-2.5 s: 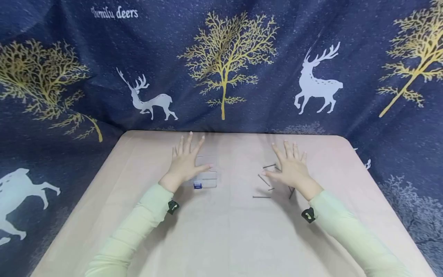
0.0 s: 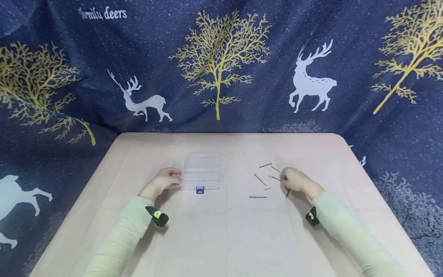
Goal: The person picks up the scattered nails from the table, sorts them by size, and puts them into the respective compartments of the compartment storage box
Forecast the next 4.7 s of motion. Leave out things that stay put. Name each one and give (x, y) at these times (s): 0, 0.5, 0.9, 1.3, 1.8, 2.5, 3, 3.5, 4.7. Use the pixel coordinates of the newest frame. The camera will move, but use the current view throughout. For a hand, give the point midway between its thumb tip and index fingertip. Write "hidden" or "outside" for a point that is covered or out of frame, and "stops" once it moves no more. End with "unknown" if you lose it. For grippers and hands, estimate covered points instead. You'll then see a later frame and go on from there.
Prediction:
clear plastic compartment box with blue latch: (201, 174) (203, 174) (206, 175) (208, 174) (207, 174) (208, 176) stops
long metal nail: (277, 178) (276, 178) (277, 175) (269, 170) (247, 169) (224, 172) (214, 173) (213, 177) (213, 179)
left hand: (179, 179) (181, 180) (184, 181) (186, 182) stops
right hand: (281, 180) (282, 179) (282, 173) (276, 170) (254, 168) (229, 170) (219, 172) (217, 172) (275, 163)

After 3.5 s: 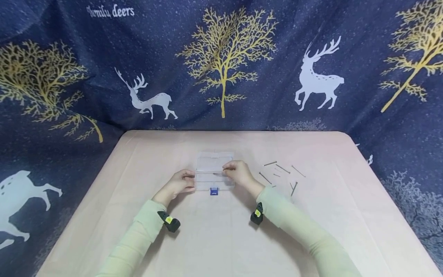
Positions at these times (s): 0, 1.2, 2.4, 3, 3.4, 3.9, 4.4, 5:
long metal nail: (283, 168) hidden (282, 168) (275, 160) (258, 163) (238, 169) (223, 172) (220, 175)
right hand: (223, 170) (280, 161) (291, 172) (284, 162) (266, 164) (244, 169) (229, 172) (224, 172)

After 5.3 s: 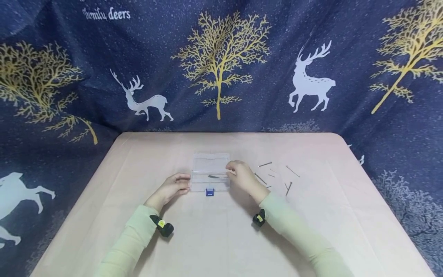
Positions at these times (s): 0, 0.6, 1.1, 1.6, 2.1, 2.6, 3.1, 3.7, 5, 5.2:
long metal nail: (265, 164) (265, 164) (265, 164) (263, 164) (262, 164) (262, 162) (260, 166) (259, 164) (240, 167) (234, 169)
right hand: (226, 171) (250, 164) (264, 163) (270, 164) (269, 164) (268, 164) (267, 169) (265, 165) (247, 166) (241, 167)

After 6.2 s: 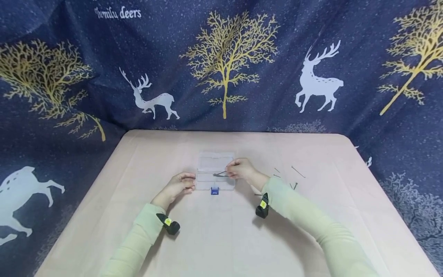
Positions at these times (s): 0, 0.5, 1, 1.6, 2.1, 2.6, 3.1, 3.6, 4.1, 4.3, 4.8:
long metal nail: (259, 195) (259, 195) (259, 195) (259, 195) (261, 194) (261, 197) (262, 199) (265, 194) (263, 192) (261, 190) (253, 180)
right hand: (226, 170) (229, 168) (246, 171) (260, 191) (266, 196) (266, 198) (268, 200) (270, 195) (269, 196) (265, 194) (257, 183)

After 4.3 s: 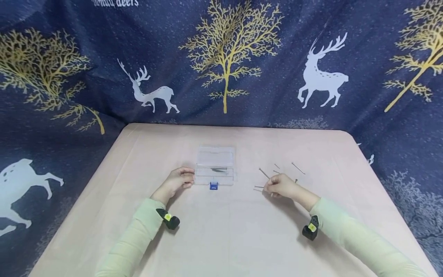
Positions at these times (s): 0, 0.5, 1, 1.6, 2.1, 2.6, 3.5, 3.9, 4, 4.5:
long metal nail: (260, 187) (252, 176) (240, 168) (225, 165) (219, 166) (220, 169) (220, 169) hidden hidden hidden
right hand: (265, 191) (257, 180) (246, 170) (229, 166) (222, 167) (226, 167) (268, 174) (281, 177) (286, 179) (293, 182)

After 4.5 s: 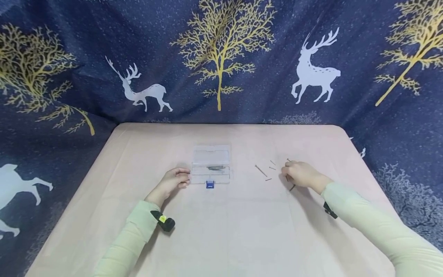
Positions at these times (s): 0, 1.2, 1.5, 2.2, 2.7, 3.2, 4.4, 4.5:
long metal nail: (292, 187) (289, 183) (285, 185) (284, 188) (259, 181) (235, 173) (216, 167) (216, 167)
right hand: (288, 177) (295, 183) (292, 184) (287, 184) (265, 180) (242, 174) (222, 161) (224, 161)

